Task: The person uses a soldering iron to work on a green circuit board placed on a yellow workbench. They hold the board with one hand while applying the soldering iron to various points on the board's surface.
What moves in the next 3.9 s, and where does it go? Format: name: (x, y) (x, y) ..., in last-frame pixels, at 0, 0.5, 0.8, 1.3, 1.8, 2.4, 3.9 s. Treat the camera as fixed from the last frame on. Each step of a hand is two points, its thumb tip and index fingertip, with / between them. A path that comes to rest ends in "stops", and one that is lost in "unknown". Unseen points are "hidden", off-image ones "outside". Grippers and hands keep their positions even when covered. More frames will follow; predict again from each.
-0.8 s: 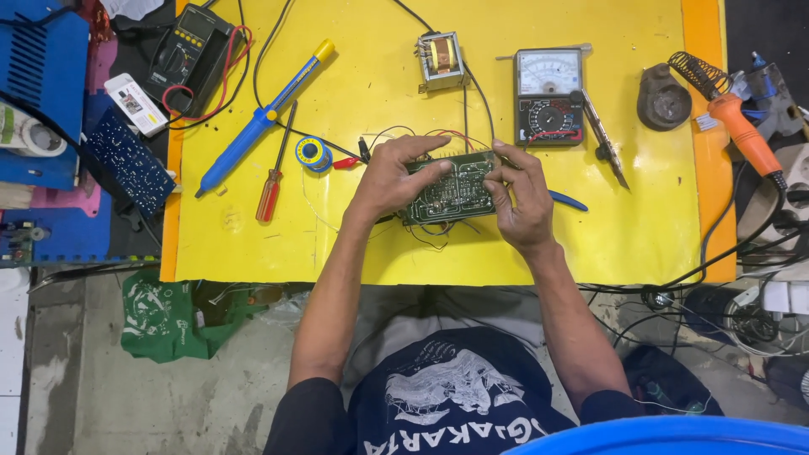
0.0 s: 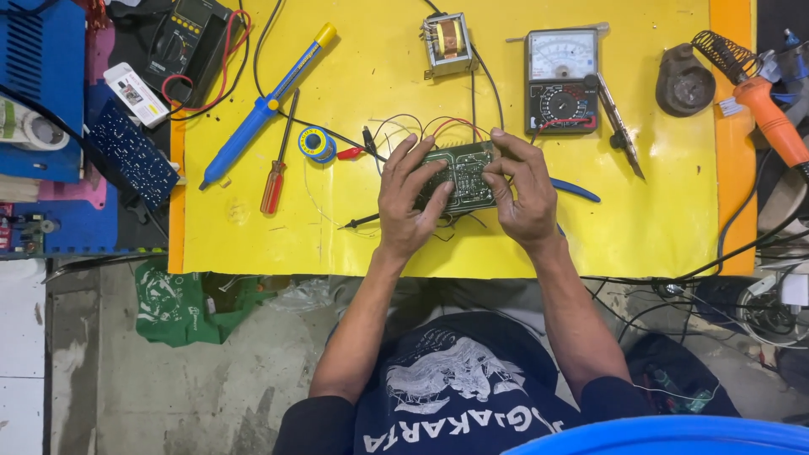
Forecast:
left hand: (451, 183)/(446, 162) (444, 187)/(451, 178) (442, 188)/(452, 177) (444, 188)/(457, 176) (445, 188)/(452, 173) (449, 190)/(449, 180) (445, 190)/(394, 154)

